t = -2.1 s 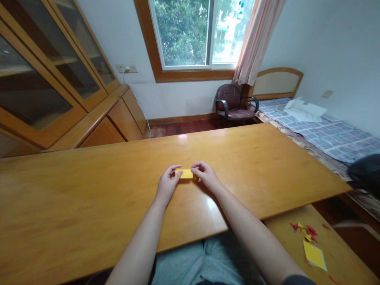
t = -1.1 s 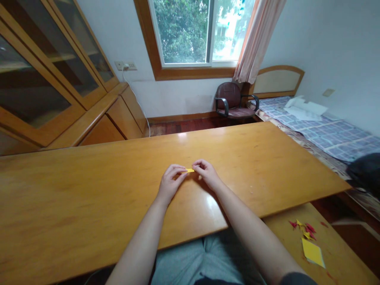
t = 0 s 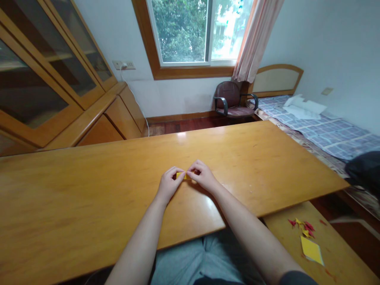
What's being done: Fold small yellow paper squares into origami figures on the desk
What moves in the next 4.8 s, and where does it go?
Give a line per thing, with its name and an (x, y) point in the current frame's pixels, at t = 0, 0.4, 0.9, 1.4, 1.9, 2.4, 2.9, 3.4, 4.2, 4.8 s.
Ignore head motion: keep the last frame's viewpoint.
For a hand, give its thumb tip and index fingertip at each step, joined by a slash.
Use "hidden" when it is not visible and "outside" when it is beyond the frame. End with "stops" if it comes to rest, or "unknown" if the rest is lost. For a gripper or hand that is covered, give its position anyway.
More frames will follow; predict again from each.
small creased yellow paper square: (183, 176) (184, 174) (183, 174) (185, 175) (189, 170) (186, 172) (186, 178) (185, 177) (184, 174) (187, 170)
left hand: (184, 173)/(185, 175) (182, 172)/(182, 175) (182, 172)/(182, 174) (184, 174)/(184, 177) (175, 170)/(176, 172) (182, 171)/(183, 169) (185, 174)/(185, 176) (184, 174)/(184, 177) (181, 171)/(181, 175) (179, 168)/(180, 168)
right hand: (187, 173)/(188, 174) (191, 170)/(192, 173) (187, 172)/(188, 173) (189, 171)/(190, 174) (194, 166)/(195, 169) (192, 168)/(192, 171) (189, 172)/(189, 174) (190, 173)/(190, 175) (189, 172)/(188, 169) (193, 168)/(193, 161)

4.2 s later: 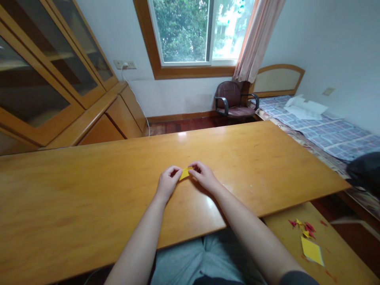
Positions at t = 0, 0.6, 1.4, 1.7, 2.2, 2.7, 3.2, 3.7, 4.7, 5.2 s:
left hand: (182, 171)/(181, 174) (179, 168)/(180, 167) (180, 171)/(181, 174) (179, 169)/(181, 168) (184, 172)/(185, 175) (183, 172)/(183, 175) (183, 170)/(183, 175) (182, 169)/(182, 175) (186, 172)/(183, 166) (189, 177)/(188, 166)
right hand: (190, 172)/(189, 169) (194, 167)/(193, 161) (196, 165)/(197, 160) (195, 165)/(197, 160) (190, 170)/(190, 163) (193, 168)/(193, 162) (194, 167)/(194, 161) (195, 165)/(197, 159) stops

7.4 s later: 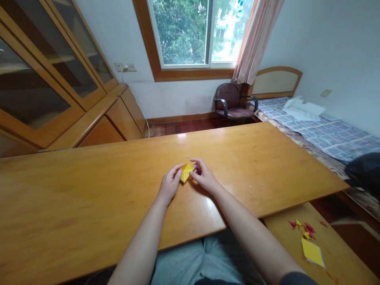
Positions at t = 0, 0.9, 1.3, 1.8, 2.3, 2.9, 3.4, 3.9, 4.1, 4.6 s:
left hand: (182, 171)/(184, 167) (178, 169)/(178, 167) (181, 170)/(181, 167) (183, 172)/(181, 163) (185, 174)/(183, 169) (183, 172)/(180, 166) (181, 170)/(182, 168) (184, 173)/(185, 174) stops
right hand: (191, 174)/(191, 162) (194, 171)/(187, 172) (193, 174)/(186, 173) (190, 170)/(191, 174) (189, 171)/(189, 165) (190, 172)/(190, 163) (189, 172)/(187, 173) (189, 171)/(189, 173) stops

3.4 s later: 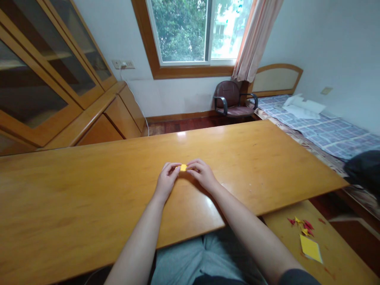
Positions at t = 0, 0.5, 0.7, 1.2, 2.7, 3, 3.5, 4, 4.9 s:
left hand: (180, 168)/(181, 166) (183, 171)/(184, 172) (183, 171)/(184, 172) (185, 172)/(186, 174) (176, 167)/(177, 167) (185, 172)/(185, 166) (189, 175)/(188, 167) (188, 173)/(188, 169) (181, 170)/(182, 169)
right hand: (188, 171)/(187, 171) (188, 169)/(189, 171) (188, 170)/(189, 172) (188, 172)/(189, 174) (194, 166)/(194, 163) (193, 167)/(192, 162) (194, 166)/(193, 162) (193, 167)/(192, 164) (191, 172)/(188, 161)

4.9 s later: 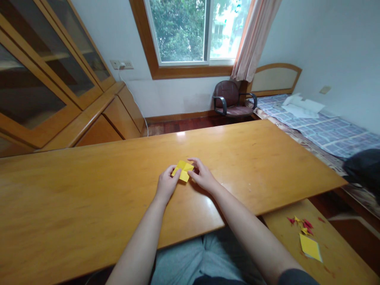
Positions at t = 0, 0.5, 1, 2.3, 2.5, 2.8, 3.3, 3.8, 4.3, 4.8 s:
left hand: (181, 170)/(181, 170) (178, 168)/(176, 167) (174, 166)/(177, 163) (186, 176)/(186, 172) (184, 173)/(185, 172) (183, 172)/(184, 172) (184, 172)/(185, 175) (181, 171)/(181, 174) (180, 170)/(181, 173) (172, 167)/(174, 170)
right hand: (190, 172)/(188, 161) (193, 170)/(185, 173) (188, 170)/(188, 171) (191, 168)/(192, 167) (191, 167)/(190, 169) (187, 171)/(186, 170) (188, 171)/(187, 172) (190, 170)/(190, 172) (186, 172)/(189, 175) (190, 168)/(192, 172)

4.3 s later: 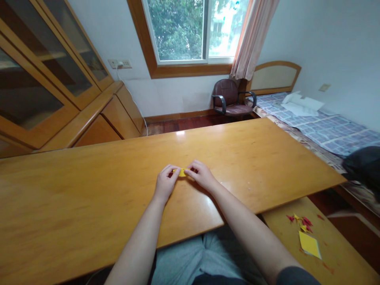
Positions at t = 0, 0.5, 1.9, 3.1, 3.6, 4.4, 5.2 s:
left hand: (179, 170)/(180, 173) (171, 167)/(173, 169) (179, 169)/(180, 170) unknown
right hand: (185, 171)/(188, 174) (189, 167)/(191, 171) (187, 172)/(187, 162) (188, 169)/(189, 170) (188, 169)/(189, 162) (186, 170)/(186, 168) (186, 171)/(186, 169)

